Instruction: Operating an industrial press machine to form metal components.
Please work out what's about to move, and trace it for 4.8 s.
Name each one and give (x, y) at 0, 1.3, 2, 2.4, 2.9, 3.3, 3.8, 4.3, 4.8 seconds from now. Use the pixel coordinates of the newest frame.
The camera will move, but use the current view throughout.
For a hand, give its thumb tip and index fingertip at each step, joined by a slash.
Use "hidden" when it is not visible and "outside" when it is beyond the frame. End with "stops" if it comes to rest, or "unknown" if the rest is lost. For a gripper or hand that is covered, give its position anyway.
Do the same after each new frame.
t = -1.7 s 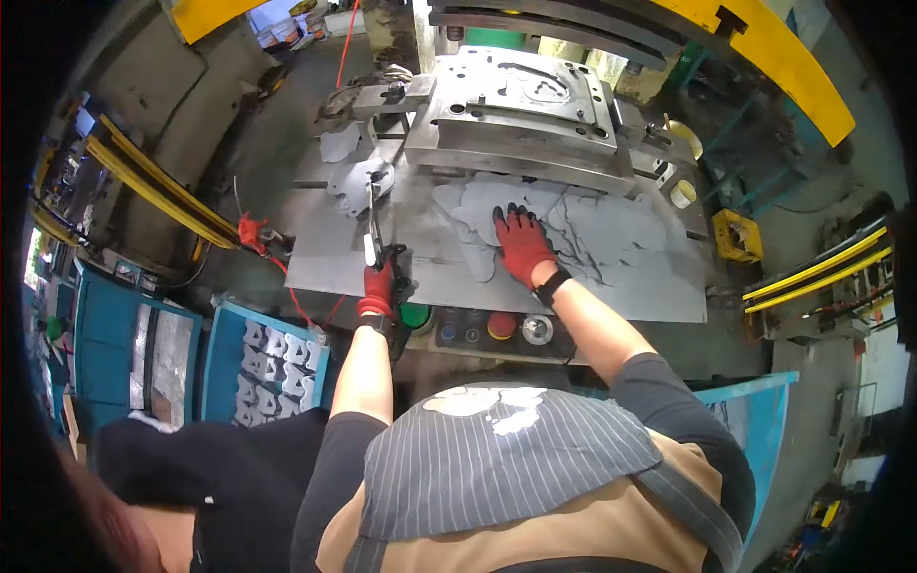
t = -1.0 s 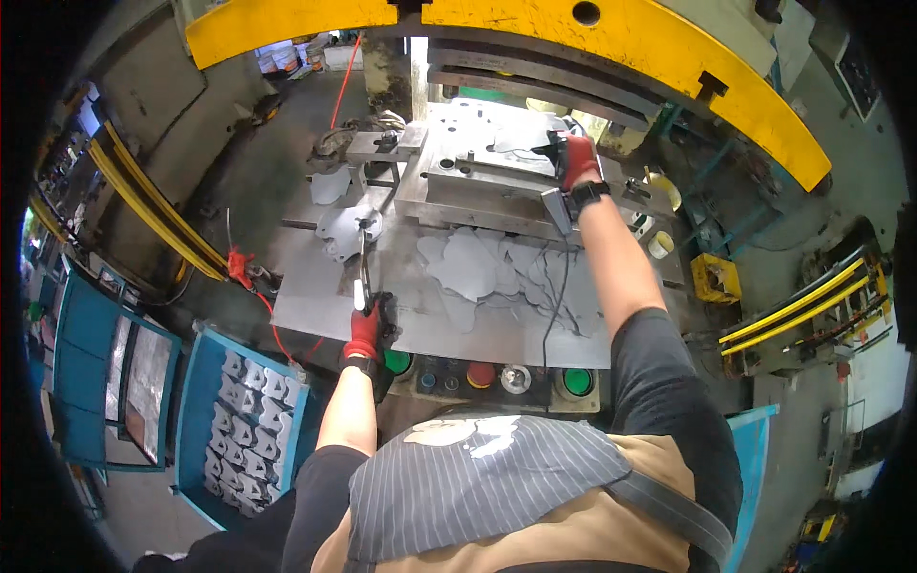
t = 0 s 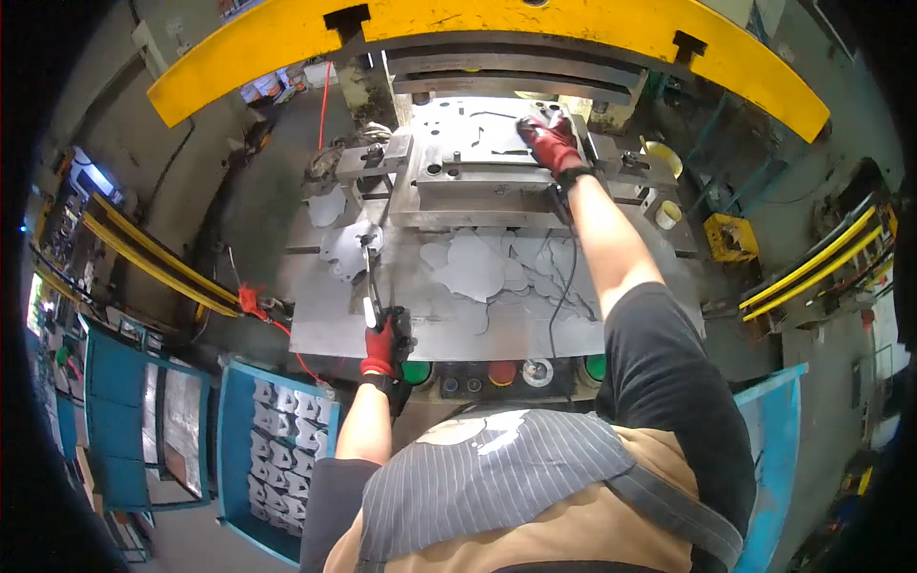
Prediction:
long metal gripping tool: (370, 291) hidden hidden (297, 402) (465, 163) (455, 142) (328, 282) (327, 299) (312, 282)
flat gray metal blank: (496, 135) (484, 140) (484, 140) (484, 140) (484, 140) (482, 139) (327, 245) (340, 270) (341, 263)
left hand: (391, 314)/(398, 314) (408, 379)/(402, 375) (397, 386)/(387, 381) (314, 398)/(319, 391) (460, 186)/(457, 181) (461, 165)/(456, 171) (344, 308)/(347, 309) (339, 314)/(352, 318) (326, 298)/(327, 298)
right hand: (528, 127)/(550, 115) (607, 364)/(602, 363) (608, 362)/(608, 355) (642, 323)/(663, 323) (606, 305)/(624, 285) (606, 305)/(624, 285) (608, 304)/(624, 285) (608, 302)/(623, 284) (614, 293)/(633, 279)

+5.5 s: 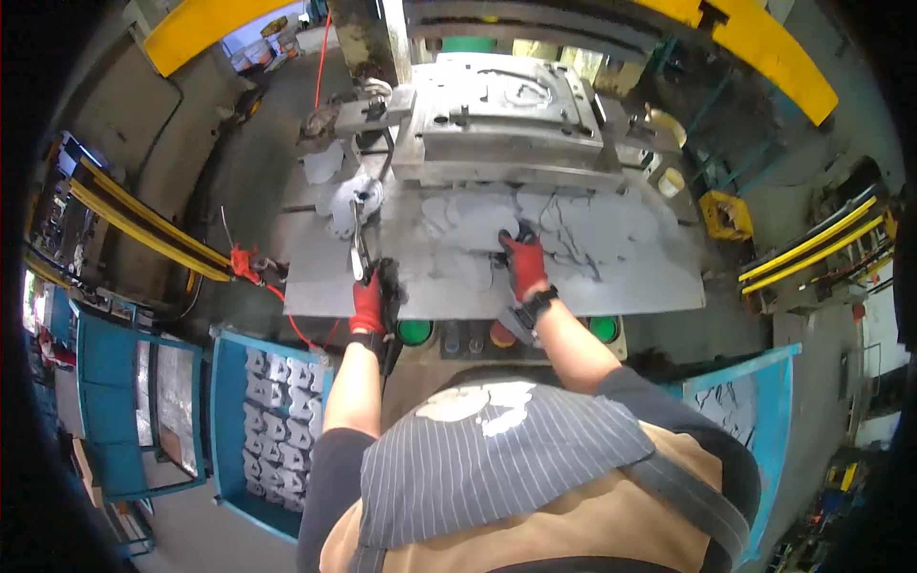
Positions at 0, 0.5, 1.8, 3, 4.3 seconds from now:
long metal gripping tool: (357, 246) (365, 253) (362, 248) hidden (316, 367)
flat gray metal blank: (484, 222) (528, 92) (509, 90) stops
flat gray metal blank: hidden (481, 215) (481, 215) (481, 215) (454, 219)
left hand: (378, 266)/(386, 266) (388, 273)/(393, 269) (386, 267)/(392, 263) (404, 335)/(396, 323) (341, 379)/(345, 376)
right hand: (503, 236)/(517, 224) (580, 111)/(574, 101) (583, 114)/(575, 94) (610, 330)/(607, 330) (436, 223)/(460, 182)

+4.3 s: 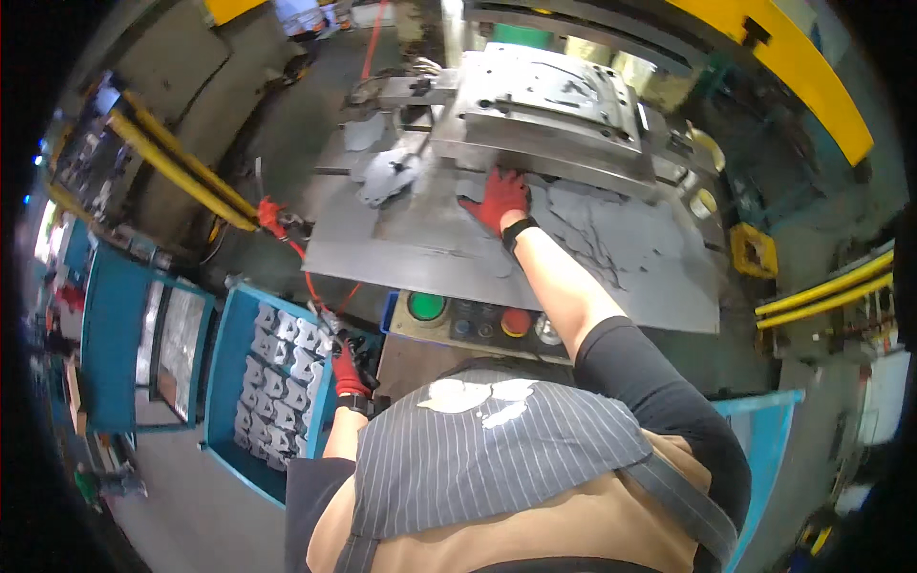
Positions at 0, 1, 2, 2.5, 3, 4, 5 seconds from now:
long metal gripping tool: (330, 321) (364, 250) (346, 287) (409, 202) (560, 104) (382, 192) (384, 223)
flat gray metal blank: (556, 83) (556, 83) (556, 83) (556, 83) (556, 83) (399, 169) (398, 170)
flat gray metal blank: (494, 203) (581, 243) (592, 261) (598, 270) (597, 273) (602, 267) (605, 254)
left hand: (351, 337)/(356, 335) (394, 280)/(387, 277) (380, 313)/(367, 308) (422, 241)/(425, 233) (558, 120)/(543, 117) (386, 215)/(385, 219) (401, 248)/(399, 246)
right hand: (476, 202)/(507, 168) (611, 247)/(607, 232) (603, 267)/(596, 251) (626, 284)/(622, 267) (625, 289)/(625, 273) (625, 288)/(626, 271) (636, 264)/(625, 260)

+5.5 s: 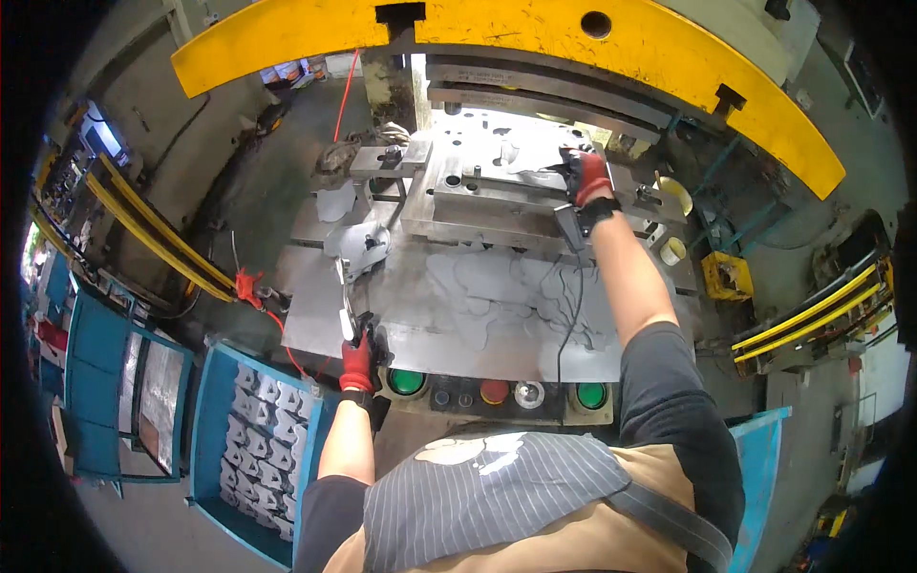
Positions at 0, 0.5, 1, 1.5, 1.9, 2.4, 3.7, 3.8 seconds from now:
long metal gripping tool: (345, 304) (344, 305) (336, 307) (339, 379) hidden hidden (470, 184) (481, 175)
left hand: (366, 329)/(363, 331) (365, 331)/(363, 332) (360, 326)/(359, 327) (373, 403)/(368, 389) (397, 378)/(389, 368) (391, 375)/(387, 375) (440, 234)/(447, 228) (465, 209)/(471, 206)
right hand: (559, 156)/(560, 154) (539, 160)/(566, 134) (576, 171)/(582, 152) (616, 395)/(612, 390) (601, 393)/(597, 391) (598, 396)/(594, 392) (607, 330)/(631, 324) (607, 329)/(630, 323)

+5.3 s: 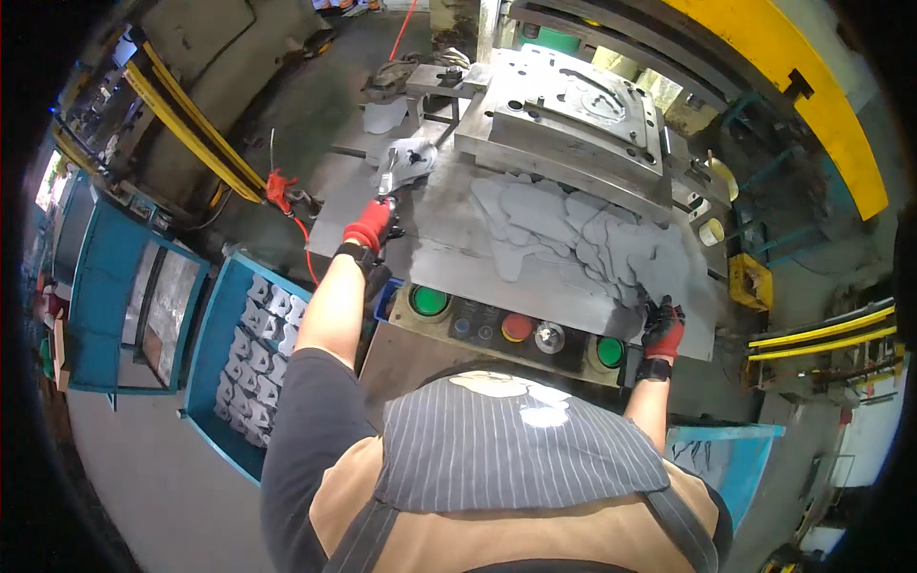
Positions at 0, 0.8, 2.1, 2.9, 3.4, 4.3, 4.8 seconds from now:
long metal gripping tool: (387, 179) (364, 225) hidden hidden (305, 304) (594, 98) (400, 182)
flat gray metal blank: (661, 278) (606, 100) (608, 93) (608, 93) (608, 93) (612, 103) (425, 140)
left hand: (392, 200)/(391, 207) (372, 264)/(374, 250) (412, 294)/(408, 299) (421, 300)/(414, 297) (307, 302)/(311, 300) (585, 120)/(576, 111) (404, 208)/(409, 208)
right hand: (660, 304)/(666, 295) (628, 98)/(631, 102) (620, 358)/(616, 355) (616, 358)/(615, 354) (661, 337)/(687, 335) (661, 292)/(676, 287) (657, 292)/(672, 287)

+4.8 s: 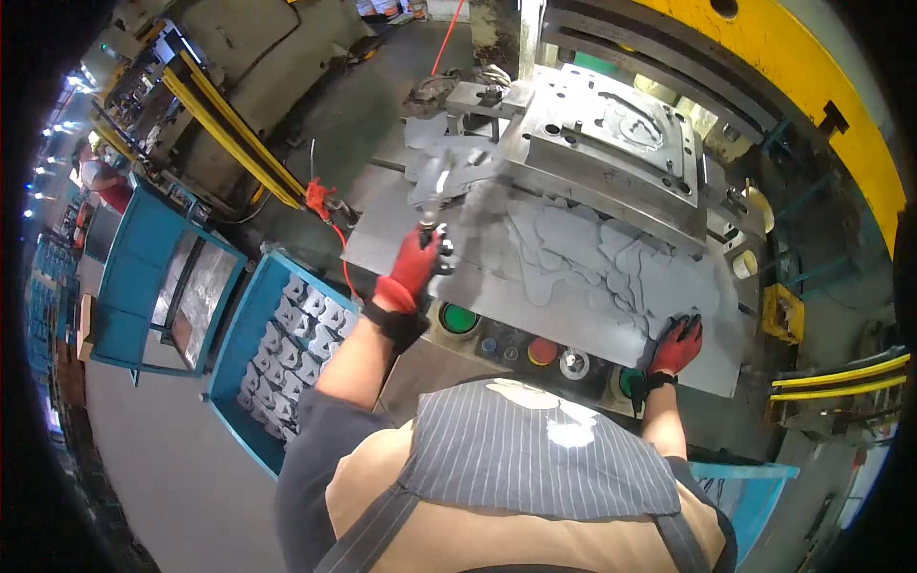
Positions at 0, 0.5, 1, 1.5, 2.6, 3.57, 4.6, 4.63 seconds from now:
long metal gripping tool: (434, 205) (411, 199) (422, 220) (432, 226) (428, 233) (376, 254) hidden hidden
flat gray metal blank: (458, 165) (446, 180) stops
flat gray metal blank: hidden hidden (677, 294) (674, 317) (638, 131) (616, 125) stops
left hand: (437, 231)/(442, 230) (412, 221)/(410, 233) (429, 244)/(436, 252) (442, 252)/(447, 241) (438, 261)/(439, 262) (401, 285)/(400, 284) (438, 324)/(440, 311) (437, 326)/(442, 312)
right hand: (684, 323)/(700, 319) (681, 321)/(699, 318) (662, 294)/(701, 317) (666, 340)/(696, 349) (668, 148)/(664, 144) (713, 247)/(720, 234) (633, 385)/(637, 376) (634, 386)/(638, 377)

